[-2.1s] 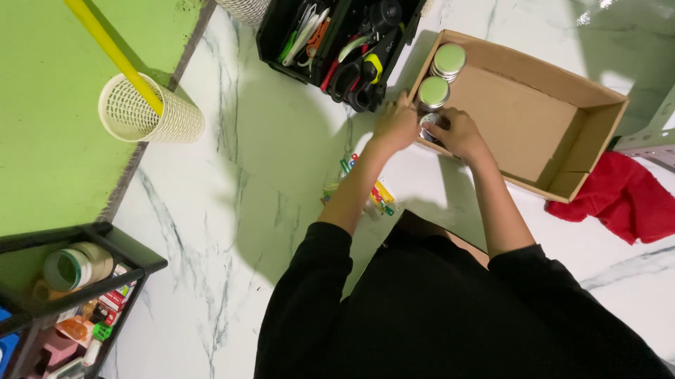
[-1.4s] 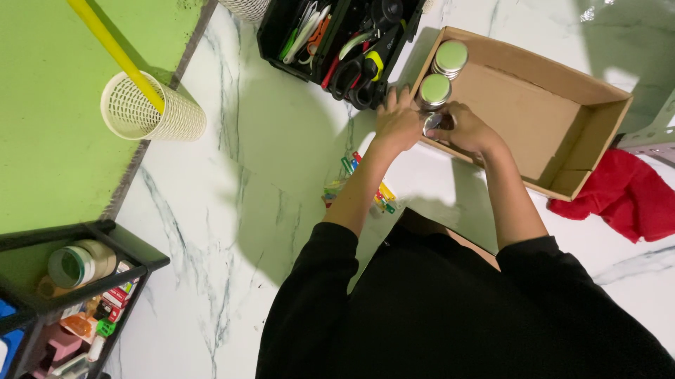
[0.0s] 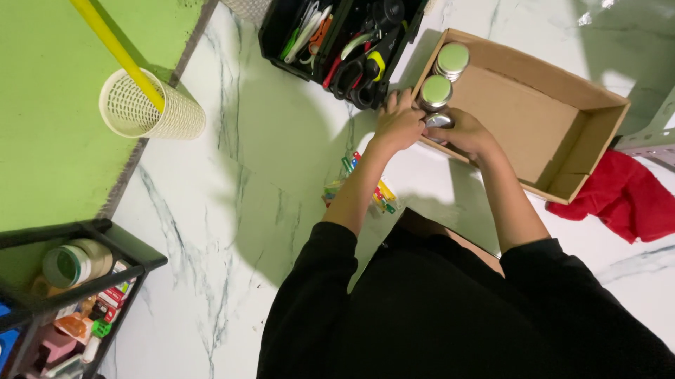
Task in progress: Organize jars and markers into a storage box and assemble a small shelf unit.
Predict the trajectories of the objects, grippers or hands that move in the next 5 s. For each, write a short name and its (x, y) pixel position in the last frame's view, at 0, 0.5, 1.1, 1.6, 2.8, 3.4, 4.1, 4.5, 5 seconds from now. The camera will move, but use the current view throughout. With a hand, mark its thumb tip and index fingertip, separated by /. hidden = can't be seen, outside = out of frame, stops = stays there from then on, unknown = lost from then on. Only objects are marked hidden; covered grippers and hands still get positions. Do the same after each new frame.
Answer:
small silver-lidded jar: (438, 125) (453, 130) (463, 128) (470, 117) (442, 131) (436, 122) (432, 119) stops
left hand: (422, 124)/(424, 117) (419, 121)/(428, 110) (448, 129)/(448, 107) (448, 105)/(463, 97) (415, 85)/(416, 72) (425, 98)/(416, 81) (422, 98)/(415, 82) stops
right hand: (425, 136)/(431, 122) (442, 130)/(442, 125) (463, 121)/(457, 125) (474, 119)/(479, 107) (442, 129)/(454, 120) (434, 125)/(449, 110) (431, 118)/(443, 107) (423, 128)/(444, 108) (423, 130)/(428, 122)

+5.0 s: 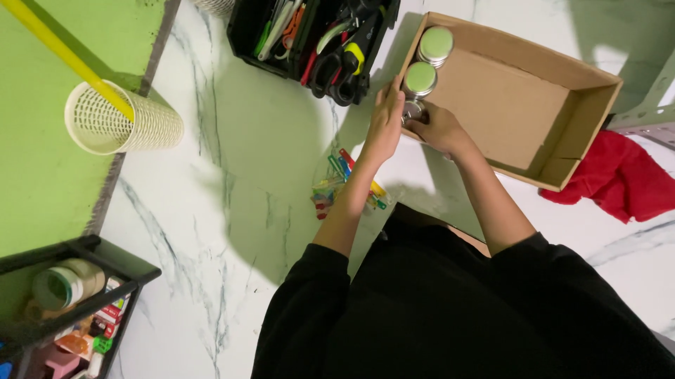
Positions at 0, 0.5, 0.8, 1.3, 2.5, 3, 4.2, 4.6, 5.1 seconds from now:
black tiered shelf unit with supplies: (55, 314) (55, 314) (55, 314) (55, 314) (55, 314) (55, 314) outside outside outside
left hand: (399, 94)/(396, 75) (404, 103)/(395, 75) (404, 114)/(405, 93) (402, 114)/(402, 91) (238, 365)/(216, 358) outside (105, 358)/(86, 363) (117, 365)/(97, 371) outside
right hand: (408, 124)/(412, 115) (412, 113)/(418, 114) (416, 106)/(422, 117) (437, 115)/(428, 116) (244, 369)/(223, 375) outside (108, 334)/(89, 339) (122, 325)/(109, 330) (145, 346)/(135, 349)

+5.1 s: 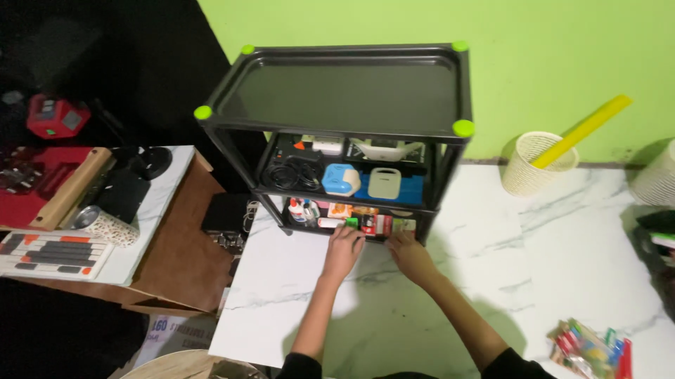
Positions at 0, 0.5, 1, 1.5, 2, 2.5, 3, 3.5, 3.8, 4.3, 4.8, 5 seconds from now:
black shelf tray with green corner caps: (343, 91) (343, 91) (343, 91) (345, 111) (351, 108) (357, 112) (359, 110) (358, 111) (354, 109) (361, 108) (358, 104) (367, 100)
left hand: (362, 240)/(362, 235) (422, 184)/(422, 167) (441, 163)/(434, 146) (436, 154)/(437, 132) (443, 157)/(449, 131) (445, 162)/(454, 135) (447, 164)/(456, 136) (445, 164)/(456, 138) (443, 167)/(456, 140) (448, 168)/(462, 141) (450, 163)/(460, 136) (449, 158)/(457, 137)
right hand: (391, 252)/(388, 245) (454, 175)/(450, 162) (446, 141)/(463, 101) (440, 139)/(440, 112) (473, 74)/(467, 56) (464, 67)/(443, 62) (471, 61)/(443, 61) (471, 59)/(443, 59) (464, 64)/(438, 65) (470, 63)/(445, 62) (473, 49)/(449, 49) (489, 23)/(500, 4)

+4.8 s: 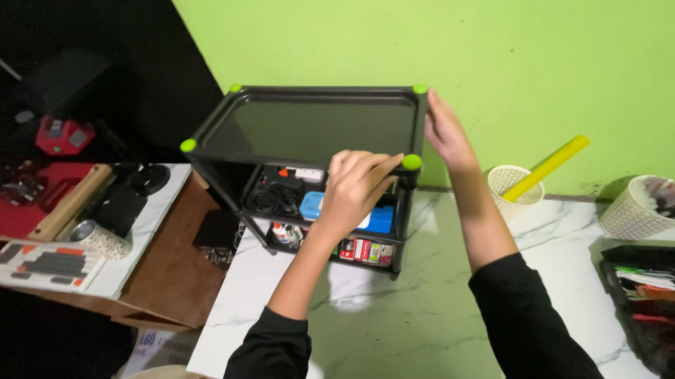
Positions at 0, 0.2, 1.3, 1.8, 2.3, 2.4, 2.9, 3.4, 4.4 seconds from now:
black shelf tray with green corner caps: (313, 126) (320, 124) (360, 115) (370, 131) (387, 139) (387, 140) (379, 141) (376, 138) (368, 136)
left hand: (394, 179)/(398, 156) (392, 175)/(395, 156) (233, 134)/(234, 116) (233, 145)/(239, 136) (230, 145)/(238, 140) (230, 146)/(238, 139) (229, 150)/(233, 141) (227, 151)/(233, 146) (240, 101)/(250, 89)
right hand: (432, 90)/(414, 89) (437, 68)/(446, 54) (247, 150)/(226, 124) (267, 88)/(279, 72) (269, 86)/(286, 77) (269, 87)/(286, 78) (265, 88)/(280, 88) (259, 91)/(273, 91) (249, 85)/(265, 84)

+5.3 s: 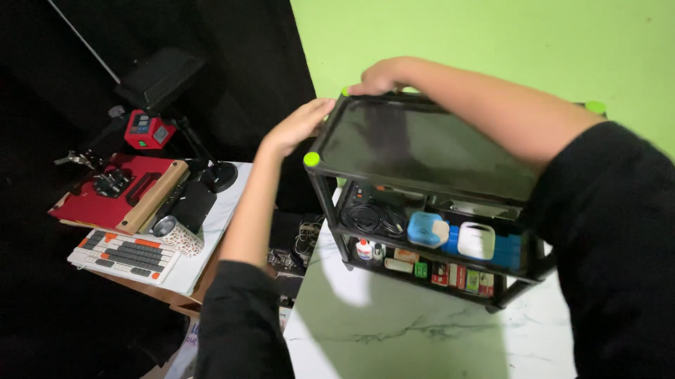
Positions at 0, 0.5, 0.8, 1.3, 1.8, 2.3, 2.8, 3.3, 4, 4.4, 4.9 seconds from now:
black shelf tray with green corner caps: (454, 145) (440, 136) (445, 138) (440, 127) (434, 128) (462, 151) (484, 214) (456, 349) outside outside outside
black plastic shelf pole: hidden (540, 227) (540, 227) (540, 227) (540, 227) hidden hidden hidden hidden hidden (509, 254)
left hand: (331, 102)/(340, 108) (366, 170)/(376, 157) (369, 164)/(384, 148) (385, 166)/(400, 146) (388, 167)/(402, 148) (399, 201)/(421, 179) (410, 273)/(435, 261) outside outside outside (493, 291)/(466, 256)
right hand: (346, 89)/(374, 92) (450, 108)/(459, 106) (453, 112)/(468, 113) (439, 100)/(460, 101) (438, 99)/(457, 99) (460, 114)/(476, 104) (488, 157)/(498, 147) (478, 280)/(486, 271) (463, 356)/(468, 347) (462, 353)/(464, 346) (483, 251)/(496, 237)

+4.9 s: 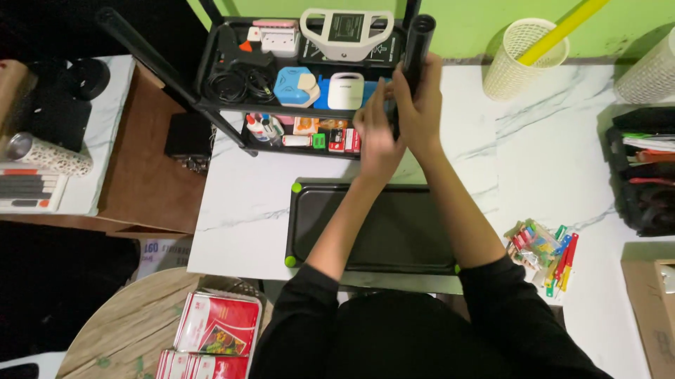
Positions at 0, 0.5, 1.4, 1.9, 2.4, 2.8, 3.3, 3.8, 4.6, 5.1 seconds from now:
black plastic shelf pole: (415, 61) (415, 59) (414, 104) (403, 201) (415, 231) (415, 231) (415, 231) (415, 231) (389, 228) (396, 242)
black plastic shelf pole: (411, 11) (411, 11) (411, 11) (411, 11) (411, 11) outside outside (399, 147) (392, 215) (397, 226)
left hand: (408, 122)/(380, 86) (413, 127)/(386, 96) (392, 139)/(392, 121) (401, 139)/(407, 130) (437, 61)/(412, 15) (426, 53)/(415, 21) (426, 75)/(427, 50) (388, 178)/(387, 165) (363, 240)/(363, 212) (376, 253)/(375, 226)
right hand: (397, 76)/(411, 57) (388, 73)/(400, 87) (414, 133)/(405, 126) (398, 213)/(389, 197) outside outside outside (387, 168)/(383, 148) (397, 237)/(384, 211) (399, 247)/(390, 220)

